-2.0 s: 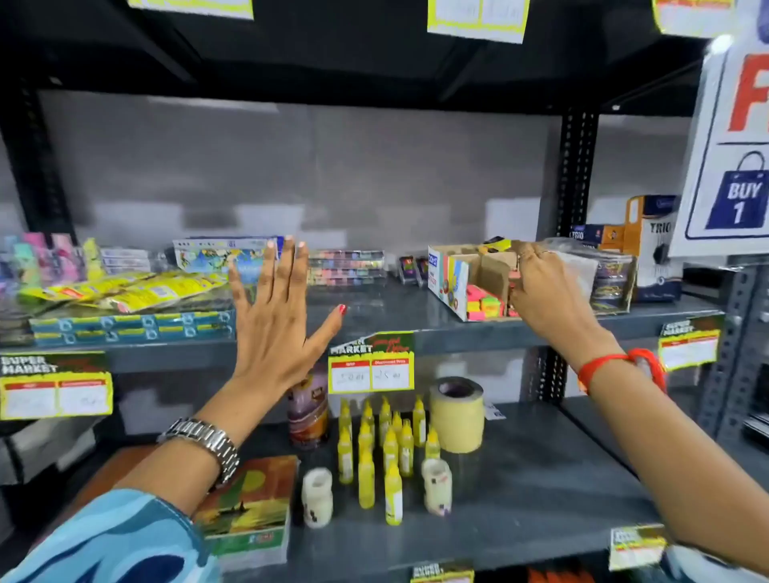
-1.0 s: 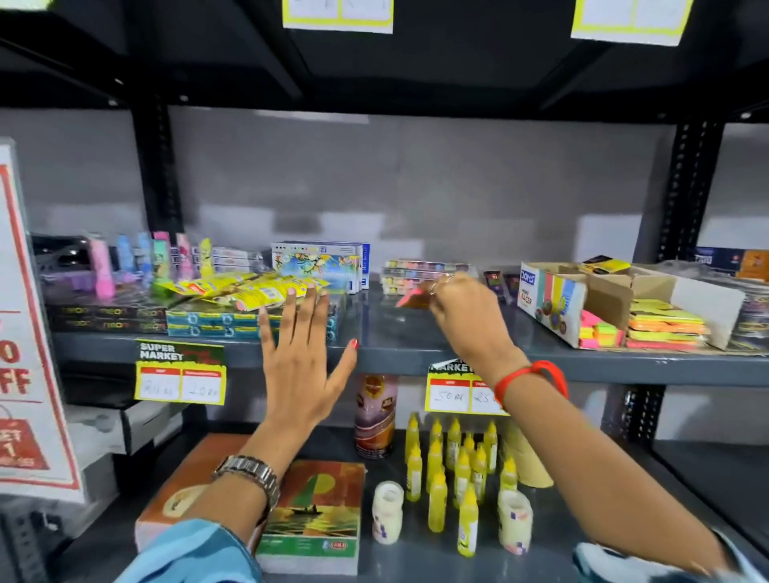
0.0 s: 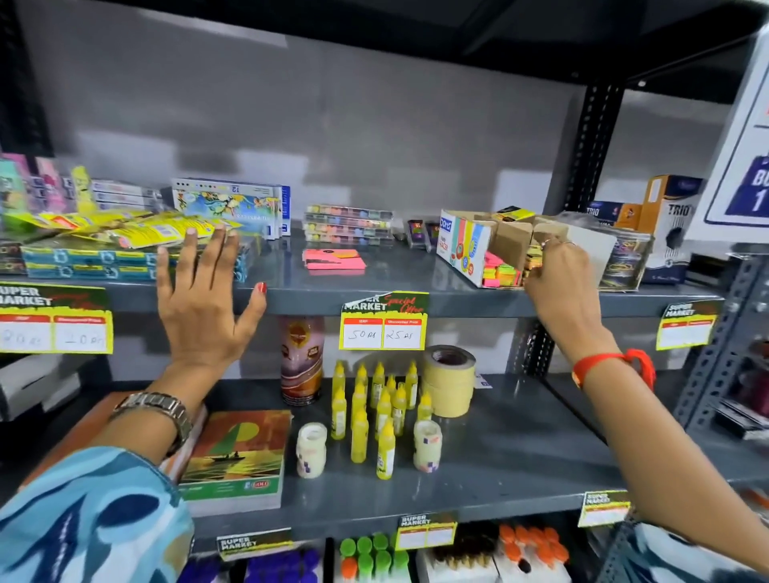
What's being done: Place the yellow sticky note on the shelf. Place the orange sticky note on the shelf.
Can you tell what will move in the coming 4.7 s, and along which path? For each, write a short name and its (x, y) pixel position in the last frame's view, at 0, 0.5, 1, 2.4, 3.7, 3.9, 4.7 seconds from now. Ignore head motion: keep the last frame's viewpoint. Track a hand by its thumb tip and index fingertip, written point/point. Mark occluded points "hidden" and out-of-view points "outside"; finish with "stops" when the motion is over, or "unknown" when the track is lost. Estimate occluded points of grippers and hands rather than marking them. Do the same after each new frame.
yellow sticky note pack: (536, 250) (543, 215) (385, 262) (404, 263) stops
orange sticky note pack: hidden (545, 260) (545, 260) (318, 261) (333, 276) stops
yellow sticky note pack: hidden hidden hidden (543, 260) (537, 206) (424, 204) (403, 258)
right hand: (550, 272)/(544, 259) (578, 226)/(573, 214) (411, 260)/(396, 252) (350, 278)/(335, 254) (564, 229)/(561, 213) (463, 226)/(447, 200) (555, 279)/(550, 267)

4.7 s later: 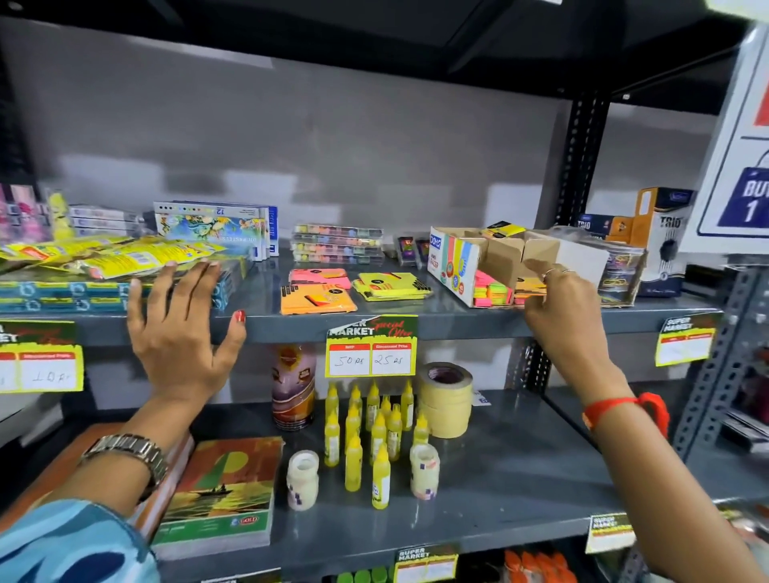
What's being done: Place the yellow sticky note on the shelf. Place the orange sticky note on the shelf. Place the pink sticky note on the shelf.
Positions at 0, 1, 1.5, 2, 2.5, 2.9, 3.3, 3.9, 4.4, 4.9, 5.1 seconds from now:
orange sticky note pack: (317, 299) (317, 299) (317, 299) (317, 299) (317, 299) (317, 299) (291, 301) (313, 266) (538, 242) (540, 280) (522, 297)
orange sticky note pack: (531, 286) (330, 263) (318, 288) (318, 288) (318, 288) (318, 288) (287, 292) (310, 258) (535, 235) (539, 275) (522, 292)
pink sticky note pack: hidden (532, 291) (532, 291) (529, 300) (392, 218) (311, 268) (315, 273) stops
right hand: (548, 296)/(542, 285) (346, 278)/(323, 264) (471, 283)/(457, 253) (554, 314)/(541, 305) (433, 232)/(417, 208) (323, 257)/(318, 259) (269, 265)/(328, 293) (286, 273)/(324, 269) (514, 234)/(534, 250) (514, 270)/(535, 276) (526, 257)/(533, 299)

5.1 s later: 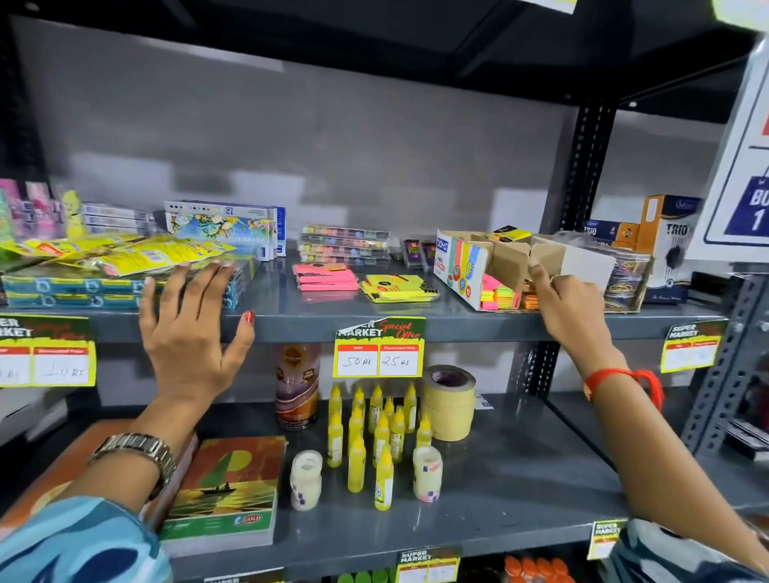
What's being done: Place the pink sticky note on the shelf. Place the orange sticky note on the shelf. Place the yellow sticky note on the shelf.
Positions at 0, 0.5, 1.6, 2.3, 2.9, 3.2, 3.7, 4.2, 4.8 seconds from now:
pink sticky note pack: (326, 284) (326, 284) (326, 284) (326, 284) (312, 273) (315, 277) (483, 214) (545, 283) (549, 282)
yellow sticky note pack: (398, 293) (398, 293) (545, 245) (547, 272) (548, 291) stops
orange sticky note pack: (530, 302) (549, 305) stops
yellow sticky note pack: (395, 285) (395, 285) (542, 240) (544, 267) (546, 286) stops
orange sticky note pack: (530, 297) (548, 300) stops
pink sticky note pack: (323, 274) (323, 274) (323, 274) (323, 274) (313, 268) (316, 273) (481, 202) (544, 277) (548, 273)
left hand: (243, 301)/(219, 261) (243, 301)/(218, 261) (244, 302)/(219, 263) (241, 302)/(217, 262) (242, 302)/(220, 262) (243, 303)/(222, 263) (249, 297)/(234, 266) (348, 289)/(335, 249) (427, 278)/(419, 235)
right hand: (534, 262)/(540, 304) (394, 258)/(418, 257) (532, 241)/(541, 262) (536, 237)/(541, 250) (286, 280)/(329, 275) (299, 284)/(331, 280) (469, 210)/(480, 212) (531, 274)/(536, 272) (561, 292)/(562, 252)

